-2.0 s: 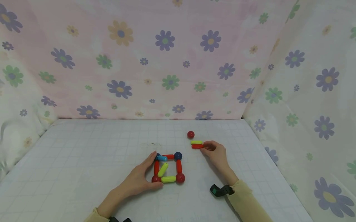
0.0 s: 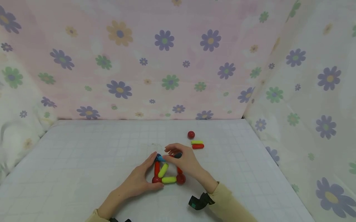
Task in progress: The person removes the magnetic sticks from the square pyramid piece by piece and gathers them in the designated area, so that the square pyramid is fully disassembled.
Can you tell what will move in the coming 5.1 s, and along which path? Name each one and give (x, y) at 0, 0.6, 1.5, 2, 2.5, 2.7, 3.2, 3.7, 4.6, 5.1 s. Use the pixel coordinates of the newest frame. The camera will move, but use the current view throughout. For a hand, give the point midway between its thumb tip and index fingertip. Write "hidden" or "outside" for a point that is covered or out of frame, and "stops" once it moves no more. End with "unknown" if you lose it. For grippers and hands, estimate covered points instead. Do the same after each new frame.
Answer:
light blue magnetic stick: (161, 158) (162, 159) (164, 156) (165, 155) (166, 155) (166, 154) (167, 153) (174, 154) (196, 148) (200, 146)
right hand: (167, 154) (168, 158) (171, 154) (170, 156) (170, 156) (171, 155) (172, 154) (179, 154) (201, 148) (207, 146)

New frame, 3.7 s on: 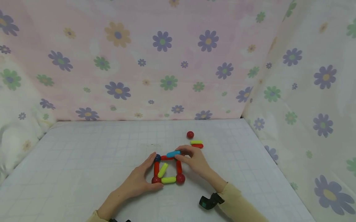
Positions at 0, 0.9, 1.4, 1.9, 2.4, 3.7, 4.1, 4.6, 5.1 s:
light blue magnetic stick: (174, 154) (195, 148) (199, 145) (201, 146) (200, 148) (198, 150) stops
right hand: (178, 154) (200, 147) (206, 145) (207, 146) (206, 148) (205, 152) (205, 151) (206, 151) (196, 150)

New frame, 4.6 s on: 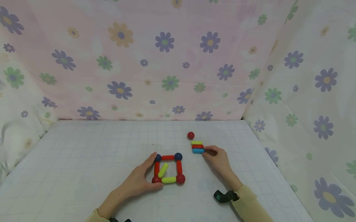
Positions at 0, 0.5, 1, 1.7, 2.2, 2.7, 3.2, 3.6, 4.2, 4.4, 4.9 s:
yellow magnetic stick: (163, 170) (163, 170) (163, 170) (165, 172) (166, 172) (167, 174) (167, 173) (172, 168) (185, 165) (188, 162) (197, 154)
right hand: (207, 152) (197, 150) (170, 164) (166, 173) (165, 176) (165, 177) (166, 177) (171, 170) (184, 167) (187, 164) (198, 155)

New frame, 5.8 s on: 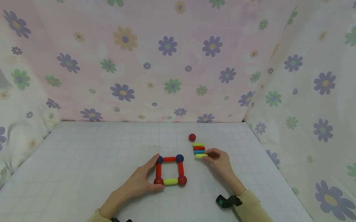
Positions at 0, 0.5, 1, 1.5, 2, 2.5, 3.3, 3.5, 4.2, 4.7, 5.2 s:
right hand: (207, 156) (207, 158) (206, 157) (207, 156) (190, 152) (179, 154) (178, 159) (178, 159) (179, 158) (184, 159) (185, 158)

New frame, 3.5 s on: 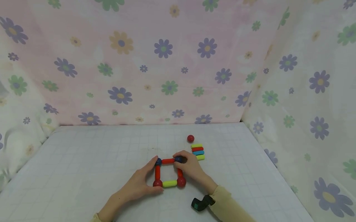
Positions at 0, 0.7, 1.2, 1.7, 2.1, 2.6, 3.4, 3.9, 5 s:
dark blue magnetic ball: (179, 159) (180, 159) (180, 160) (180, 160) (180, 160) (180, 158) (180, 158) (189, 147) (201, 138)
right hand: (177, 161) (177, 160) (182, 160) (183, 160) (183, 160) (183, 160) (183, 160) (193, 148) (206, 137)

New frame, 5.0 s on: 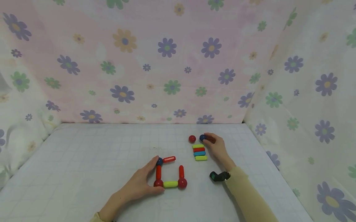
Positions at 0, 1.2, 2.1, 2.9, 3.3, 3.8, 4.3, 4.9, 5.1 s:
red magnetic stick: (181, 172) (181, 172) (181, 172) (181, 172) (181, 171) (181, 171) (185, 170) (188, 172) (189, 172)
right hand: (207, 138) (206, 138) (204, 136) (186, 165) (184, 169) (183, 170) (184, 170) (189, 174) (189, 173)

